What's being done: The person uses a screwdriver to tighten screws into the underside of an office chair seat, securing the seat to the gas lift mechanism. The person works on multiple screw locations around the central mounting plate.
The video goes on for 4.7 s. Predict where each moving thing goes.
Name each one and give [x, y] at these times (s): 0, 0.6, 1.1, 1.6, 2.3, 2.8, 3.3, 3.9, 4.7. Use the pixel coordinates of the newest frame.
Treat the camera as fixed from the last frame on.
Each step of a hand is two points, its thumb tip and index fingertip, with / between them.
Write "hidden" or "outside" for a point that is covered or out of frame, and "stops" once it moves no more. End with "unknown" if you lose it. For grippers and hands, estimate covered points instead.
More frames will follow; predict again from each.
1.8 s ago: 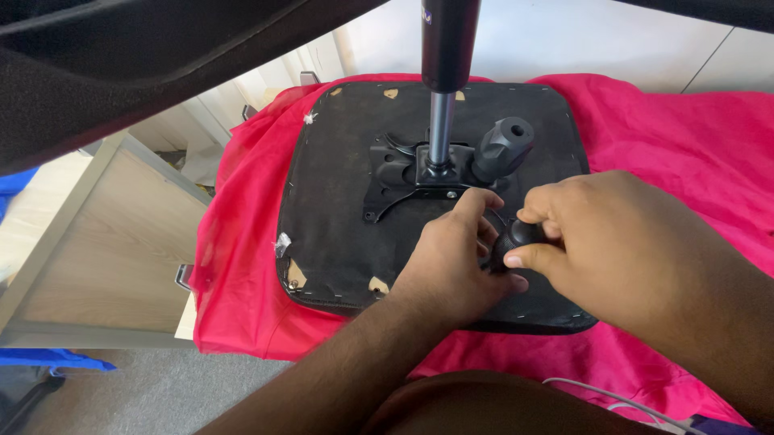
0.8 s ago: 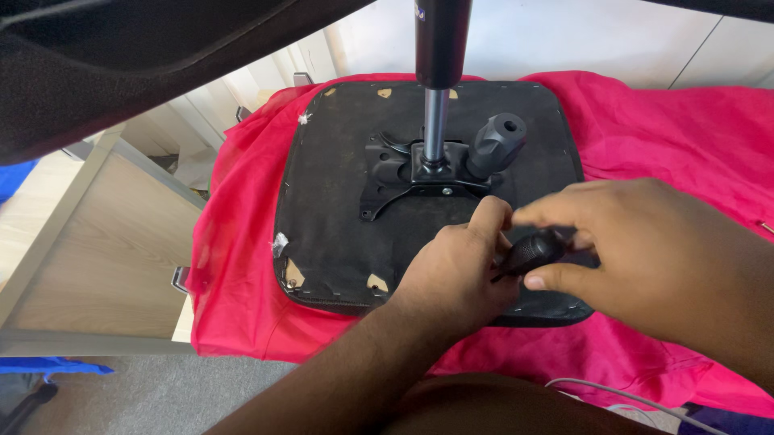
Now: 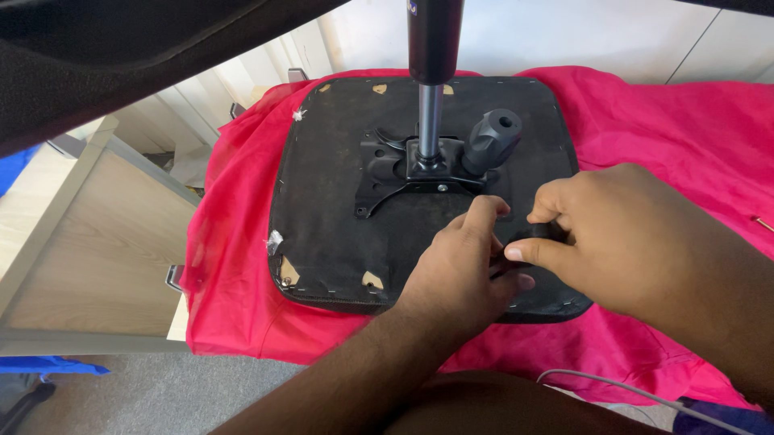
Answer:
black-handled screwdriver: [527, 239] [511, 252] [510, 267] [513, 272] [505, 280] [519, 284] [512, 283] [504, 273] [511, 275]
left hand: [529, 284]/[502, 208] [516, 259]/[502, 212] [468, 302]/[462, 260] [453, 310]/[466, 289] [455, 312]/[464, 290] [455, 313]/[466, 287] [453, 311]/[463, 289] [451, 307]/[463, 292] [451, 304]/[460, 291]
right hand: [512, 256]/[551, 241] [514, 254]/[559, 246] [514, 271]/[568, 266] [541, 298]/[560, 249] [518, 297]/[556, 270] [530, 312]/[557, 277] [525, 303]/[547, 282] [519, 277]/[542, 266] [518, 284]/[522, 267]

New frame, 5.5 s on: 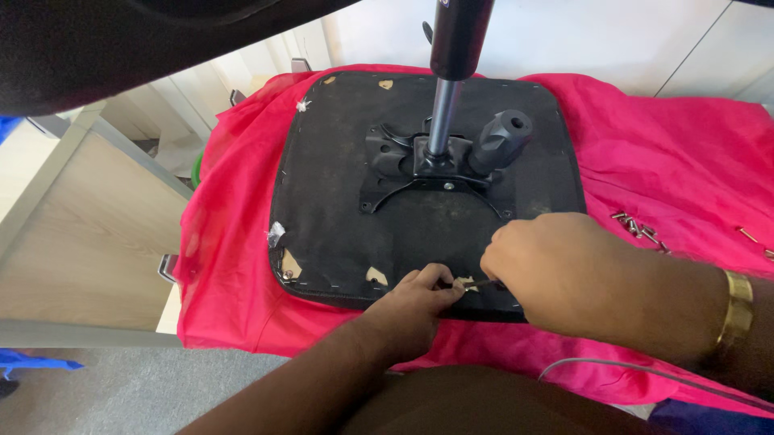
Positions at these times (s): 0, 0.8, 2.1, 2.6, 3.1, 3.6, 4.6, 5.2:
black-handled screwdriver: [493, 283] [503, 283] [500, 282] [513, 287] [523, 284] [528, 291] [530, 297] [510, 284]
left hand: [431, 316]/[464, 293] [447, 326]/[461, 296] [447, 324]/[465, 294] [444, 322]/[468, 295] [445, 321]/[469, 297] [446, 321]/[469, 300] [442, 320]/[468, 302] [454, 324]/[472, 296]
right hand: [533, 300]/[509, 286] [522, 292]/[524, 283] [504, 293]/[495, 286] [518, 290]/[514, 290] [526, 284]/[526, 285] [535, 293]/[535, 293] [531, 299]/[529, 288] [517, 287]/[518, 285]

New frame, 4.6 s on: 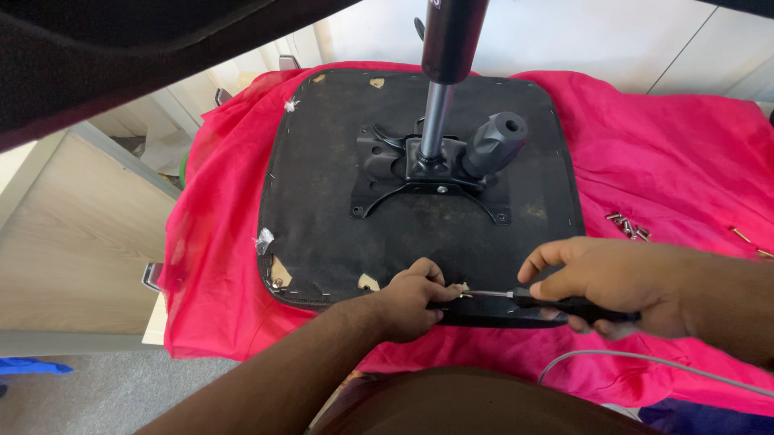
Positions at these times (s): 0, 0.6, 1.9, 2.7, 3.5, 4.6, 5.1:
black-handled screwdriver: [527, 297] [507, 284] [511, 261] [542, 248] [529, 278] [507, 287] [520, 296]
left hand: [437, 318]/[464, 300] [450, 323]/[469, 294] [462, 295]/[457, 298] [469, 290]/[461, 293] [455, 302]/[459, 305] stops
right hand: [528, 299]/[526, 288] [514, 287]/[515, 285] [509, 266]/[510, 246] [502, 279]/[550, 269] [555, 284]/[550, 274] [510, 280]/[531, 280] [551, 305]/[529, 290]

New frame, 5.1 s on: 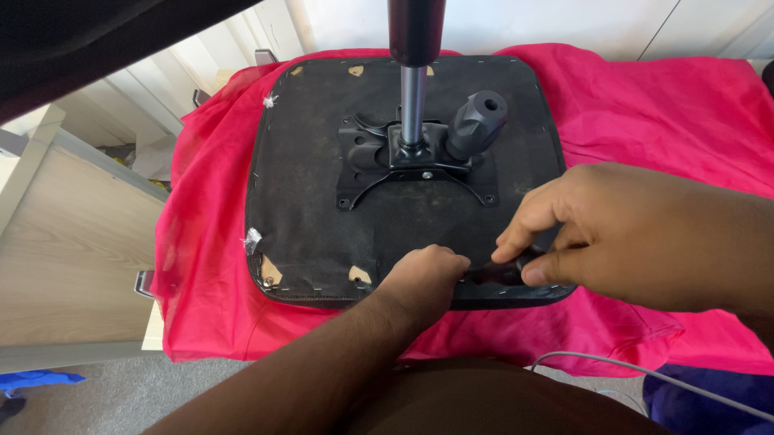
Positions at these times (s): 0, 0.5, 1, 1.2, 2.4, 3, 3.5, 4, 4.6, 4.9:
black-handled screwdriver: [502, 271] [485, 262] [478, 260] [478, 262] [486, 250] [500, 234] [504, 247] [508, 252] [502, 276] [492, 279]
right hand: [532, 277]/[511, 264] [505, 261]/[513, 258] [482, 257]/[503, 255] [479, 260]/[504, 255] [494, 265]/[497, 228] [527, 242]/[534, 214] [535, 262]/[564, 237] [529, 257]/[574, 249] [519, 314]/[550, 287] [514, 329]/[527, 291]

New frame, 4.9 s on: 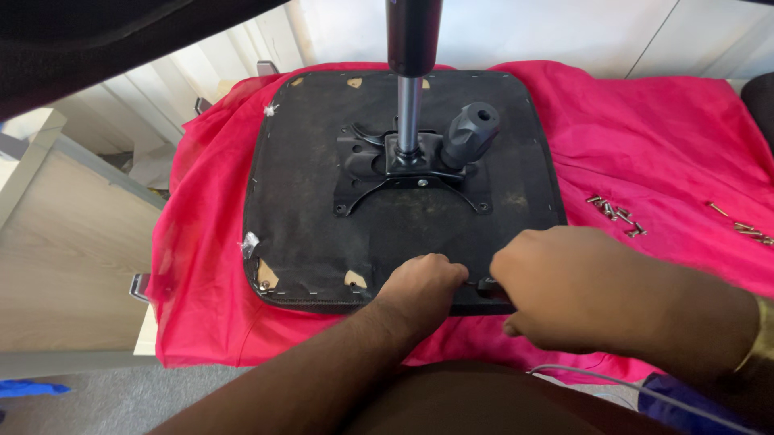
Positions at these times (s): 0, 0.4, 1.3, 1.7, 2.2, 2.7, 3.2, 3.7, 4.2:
black-handled screwdriver: [489, 286] [490, 285] [485, 289] [485, 279] [476, 281] [492, 277] [496, 270] [499, 277] [501, 277]
right hand: [511, 335]/[523, 298] [500, 320]/[521, 297] [502, 306]/[499, 292] [488, 292]/[500, 271] [508, 287]/[502, 284] [498, 285]/[516, 272] [508, 287]/[514, 268] [508, 299]/[512, 280] [511, 292]/[517, 281]

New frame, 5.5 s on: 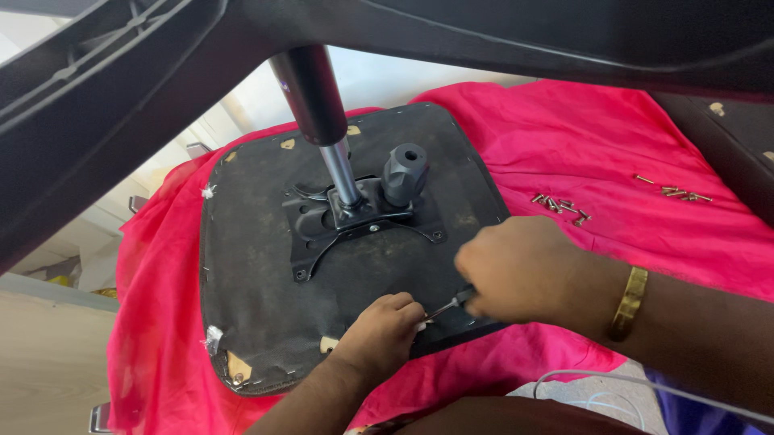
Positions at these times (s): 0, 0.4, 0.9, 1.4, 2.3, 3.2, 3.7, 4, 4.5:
black-handled screwdriver: [461, 297] [510, 291] [573, 242] [568, 256] [593, 250] [592, 248] [597, 251] [603, 286] [386, 296]
left hand: [419, 326]/[421, 324] [402, 322]/[400, 290] [371, 317]/[351, 267] [372, 317]/[353, 270] [377, 332]/[353, 277] [323, 393]/[325, 346] [329, 386]/[323, 340] [330, 389]/[323, 344] [324, 369]/[329, 349]
right hand: [482, 312]/[486, 285] [521, 309]/[520, 287] [573, 260]/[564, 232] [577, 270]/[574, 257] [592, 267]/[599, 260] [600, 271]/[607, 263] [596, 272]/[614, 272] [589, 301]/[608, 303] [379, 334]/[380, 334]

